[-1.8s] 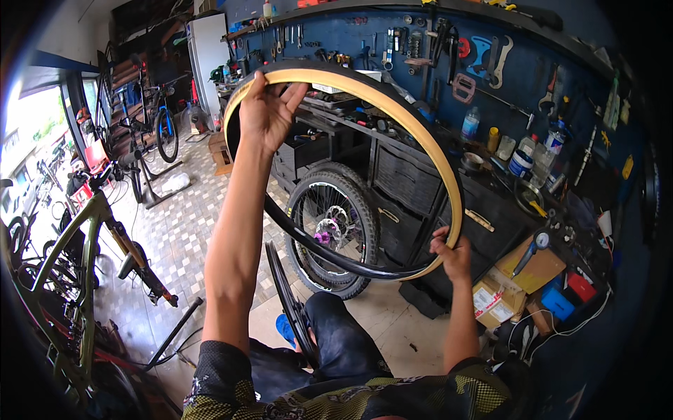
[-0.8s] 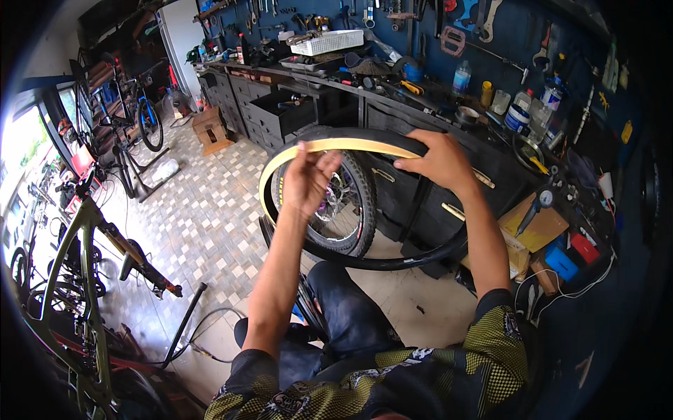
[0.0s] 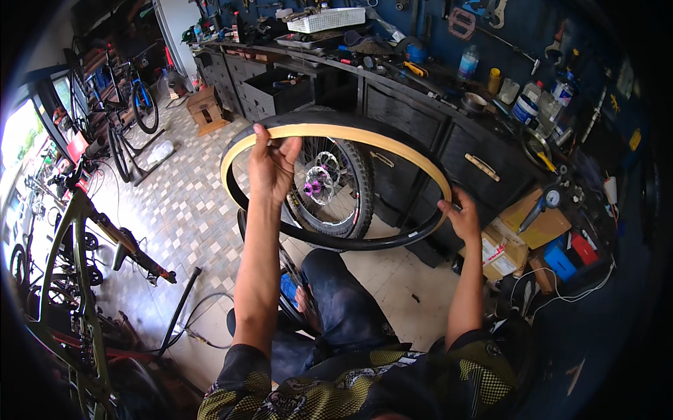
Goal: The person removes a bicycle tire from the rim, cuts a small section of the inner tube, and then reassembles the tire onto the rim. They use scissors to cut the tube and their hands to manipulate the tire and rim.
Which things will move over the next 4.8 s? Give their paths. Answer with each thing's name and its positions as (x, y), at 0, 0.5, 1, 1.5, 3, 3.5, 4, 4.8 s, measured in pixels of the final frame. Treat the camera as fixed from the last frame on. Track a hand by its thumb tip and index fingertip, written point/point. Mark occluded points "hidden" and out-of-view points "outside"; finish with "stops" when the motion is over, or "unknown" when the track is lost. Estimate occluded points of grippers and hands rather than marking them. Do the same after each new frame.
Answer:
black bicycle tire with tan sidewalls: (336, 181) (358, 187) (347, 198) (338, 190) (346, 198) (343, 167) (320, 85) (410, 171)
left hand: (254, 125)/(278, 124) (235, 145)/(252, 140) (330, 142)/(343, 129) (256, 133)/(273, 118) (258, 145)/(267, 139) (223, 174)/(224, 156) (190, 222)/(199, 209) (288, 117)/(329, 113)
right hand: (439, 202)/(446, 189) (442, 170)/(450, 153) (382, 184)/(395, 134) (433, 204)/(437, 194) (427, 228)/(432, 204) (405, 135)/(403, 90) outside (477, 41)/(455, 29)

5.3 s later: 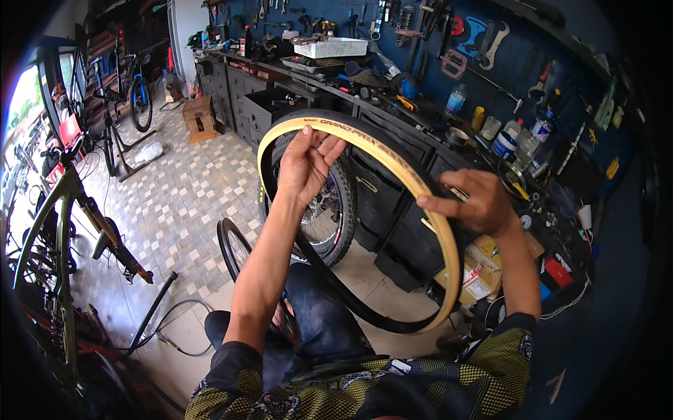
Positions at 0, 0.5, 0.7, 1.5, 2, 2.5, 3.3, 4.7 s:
black bicycle tire with tan sidewalls: (361, 220) (319, 196) (313, 197) (332, 214) (321, 218) (320, 210) (328, 219) (295, 234)
left hand: (304, 127)/(322, 123) (326, 139)/(339, 134) (335, 143)/(344, 137) (298, 160)/(305, 137) (361, 187)/(364, 160) (319, 194)/(328, 181) (271, 173)/(279, 168) (368, 217)/(358, 192)
right hand: (442, 203)/(422, 202) (416, 168)/(412, 144) (375, 161)/(377, 140) (434, 221)/(434, 211) (402, 197)/(404, 166) (358, 177)/(360, 161) (420, 254)/(423, 228) (345, 215)/(354, 163)

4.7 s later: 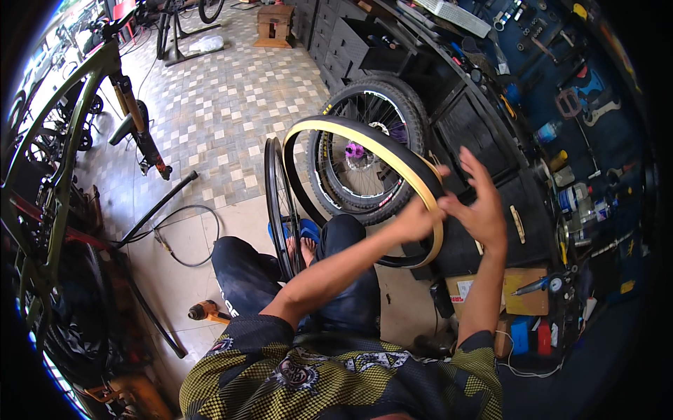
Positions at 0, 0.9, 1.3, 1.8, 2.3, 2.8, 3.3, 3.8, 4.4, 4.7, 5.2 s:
black bicycle tire with tan sidewalls: (364, 191) (380, 199) (371, 199) (359, 200) (350, 203) (347, 180) (321, 126) (277, 179) (268, 211) (270, 218) (280, 217)
bare black spoked wheel rim: (286, 212) (286, 212) (286, 212) (286, 212) (286, 212) (286, 212) (265, 204) (224, 199) (241, 213) (249, 216) (264, 219)
left hand: (449, 211)/(448, 180) (349, 137)/(358, 132) (357, 145)/(367, 138) (367, 162)/(377, 153) (368, 169)/(379, 165) (263, 195)/(237, 178) (257, 189)/(251, 183) (212, 191)/(202, 174) (239, 196)/(232, 192) (248, 196)/(245, 193) (263, 196)/(256, 194)
right hand: (440, 205)/(468, 153) (457, 245)/(471, 222) (442, 251)/(457, 229) (426, 231)/(438, 197) (391, 199)/(403, 178) (393, 151)/(404, 140) (354, 79)/(368, 73) (284, 150)/(299, 137) (266, 193)/(281, 179) (259, 198)/(273, 184) (274, 193)/(287, 182)

